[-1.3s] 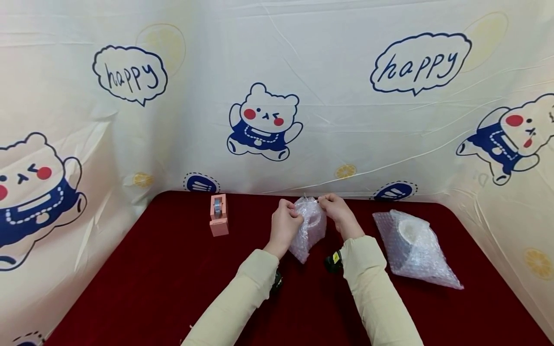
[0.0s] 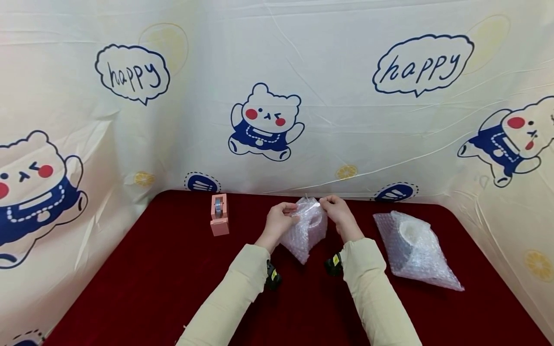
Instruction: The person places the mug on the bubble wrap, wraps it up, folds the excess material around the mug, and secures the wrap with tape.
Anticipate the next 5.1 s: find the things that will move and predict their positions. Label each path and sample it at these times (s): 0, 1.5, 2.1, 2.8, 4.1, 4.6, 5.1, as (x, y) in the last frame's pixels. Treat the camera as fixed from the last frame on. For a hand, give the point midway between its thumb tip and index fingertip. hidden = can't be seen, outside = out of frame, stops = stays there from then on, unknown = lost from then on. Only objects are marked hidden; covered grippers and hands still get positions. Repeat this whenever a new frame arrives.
left hand: (291, 213) (297, 212) (298, 212) (305, 211) (299, 217) (294, 214) (292, 216)

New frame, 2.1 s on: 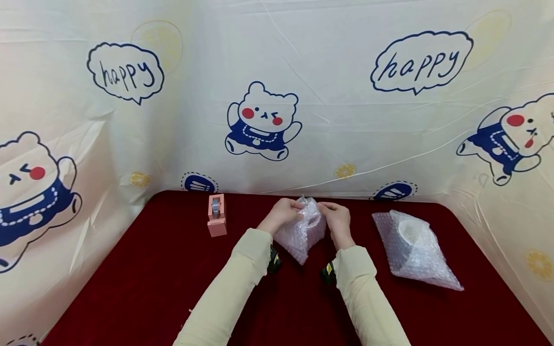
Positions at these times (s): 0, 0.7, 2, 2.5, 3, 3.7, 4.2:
left hand: (296, 212) (303, 211) (297, 217) (292, 214) (290, 216) (305, 206) (302, 208)

